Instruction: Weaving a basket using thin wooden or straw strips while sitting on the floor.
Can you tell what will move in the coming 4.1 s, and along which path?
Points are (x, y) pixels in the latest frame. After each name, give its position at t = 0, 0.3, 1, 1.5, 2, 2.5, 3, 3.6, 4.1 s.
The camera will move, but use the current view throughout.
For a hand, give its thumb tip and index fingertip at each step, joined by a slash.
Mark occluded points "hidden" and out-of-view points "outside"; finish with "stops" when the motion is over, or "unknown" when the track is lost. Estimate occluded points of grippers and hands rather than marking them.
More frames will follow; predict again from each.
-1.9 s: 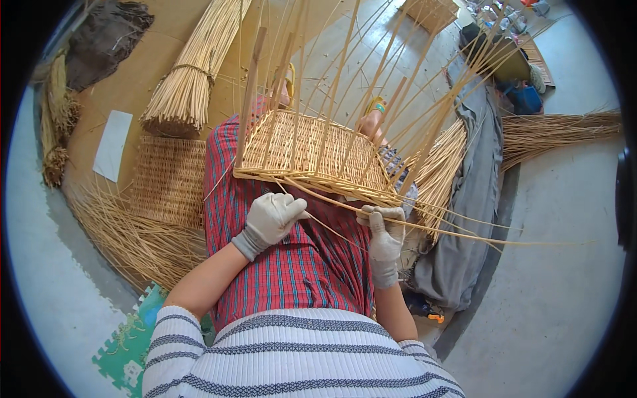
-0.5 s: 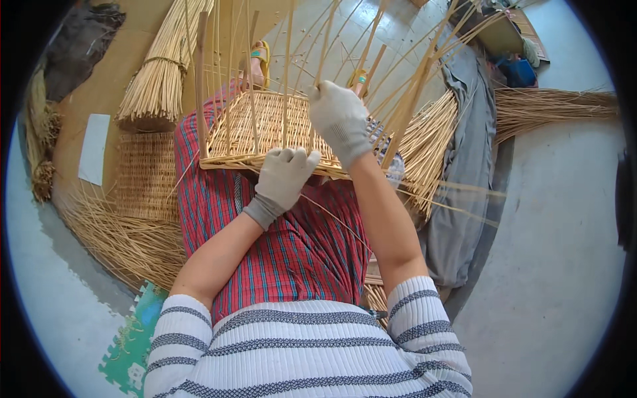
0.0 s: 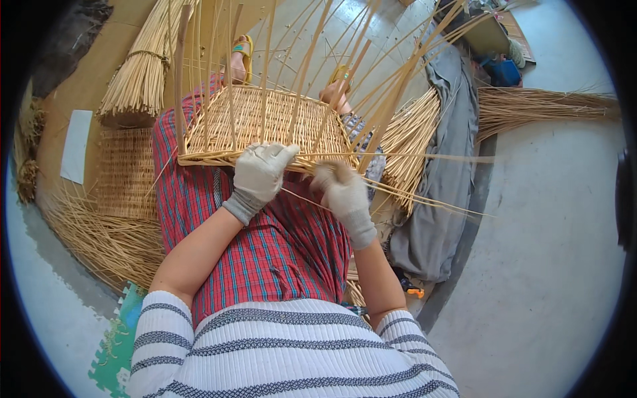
unfinished wicker basket with upright stakes: (267, 127) (262, 127) (267, 126) (273, 126) (270, 126) (280, 128) (284, 132) (290, 130) (286, 124)
left hand: (284, 164)/(297, 144) (280, 166)/(295, 140) (310, 162)/(310, 155) (315, 172)/(335, 156) (328, 168)/(337, 158) (320, 176)/(341, 149) (332, 176)/(342, 162) (345, 179)/(347, 157) (344, 170)/(345, 152)
right hand: (318, 170)/(322, 159) (327, 105)/(346, 73) (314, 157)/(334, 127) (379, 142)/(391, 124) (352, 165)/(349, 165) (371, 98)/(430, 63) (346, 183)/(359, 169) (364, 181)/(357, 170) (352, 154)/(382, 116)

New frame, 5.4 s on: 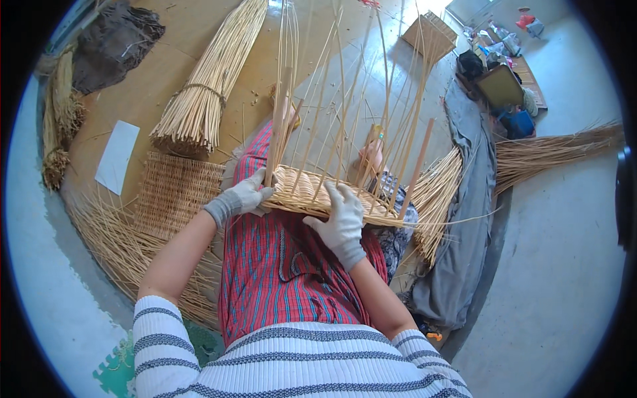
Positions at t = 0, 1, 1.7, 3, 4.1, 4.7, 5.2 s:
left hand: (275, 193)/(275, 183) (280, 203)/(281, 197) (282, 199)/(284, 196) (290, 198)/(284, 199) (302, 216)/(313, 204) (303, 212)/(314, 189) (297, 211)/(320, 190)
right hand: (314, 214)/(327, 187) (388, 117)/(385, 104) (325, 212)/(333, 193) (349, 179)/(345, 161) (300, 116)/(296, 128) (373, 189)/(372, 179) (355, 173)/(367, 150)

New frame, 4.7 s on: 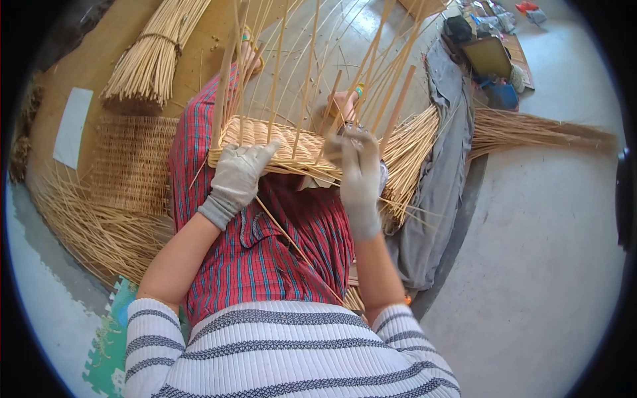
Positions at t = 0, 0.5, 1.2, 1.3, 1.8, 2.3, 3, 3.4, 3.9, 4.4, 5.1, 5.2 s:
unfinished wicker basket with upright stakes: (289, 147) (287, 146) (296, 145) (300, 152) (299, 149) (294, 150) (294, 147) (286, 146) (299, 127) (293, 133) stops
left hand: (263, 168)/(276, 141) (256, 166)/(282, 142) (261, 151)/(288, 125) (265, 153)/(293, 127) (282, 169)/(303, 119) (288, 159)/(303, 132) (192, 89)/(227, 114) (183, 112)/(223, 132) (242, 139)/(251, 101) (250, 152)/(243, 130) (233, 145)/(242, 138) (233, 145)/(241, 137)
right hand: (344, 143)/(344, 131) (324, 123)/(340, 98) (277, 159)/(299, 138) (278, 164)/(299, 143) (338, 153)/(347, 136) (320, 123)/(315, 91) (295, 178)/(336, 136) (292, 188)/(332, 155) (305, 149)/(344, 110) (305, 166)/(317, 137) (303, 174)/(318, 149) (303, 175)/(318, 150)

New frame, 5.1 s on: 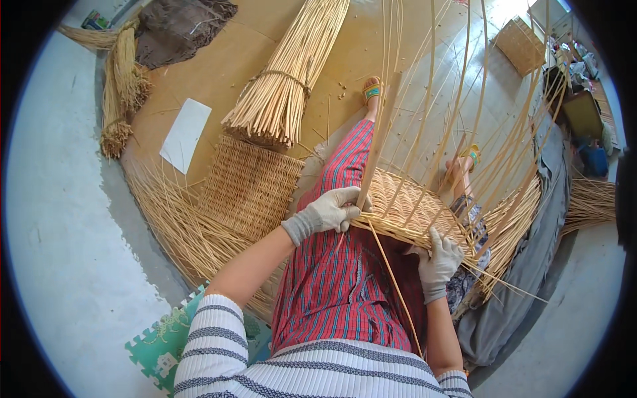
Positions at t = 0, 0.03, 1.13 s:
left hand: (359, 210)/(369, 205) (359, 210)/(369, 205) (279, 136)/(274, 136)
right hand: (416, 246)/(434, 226) (416, 247)/(434, 227) (418, 253)/(438, 238)

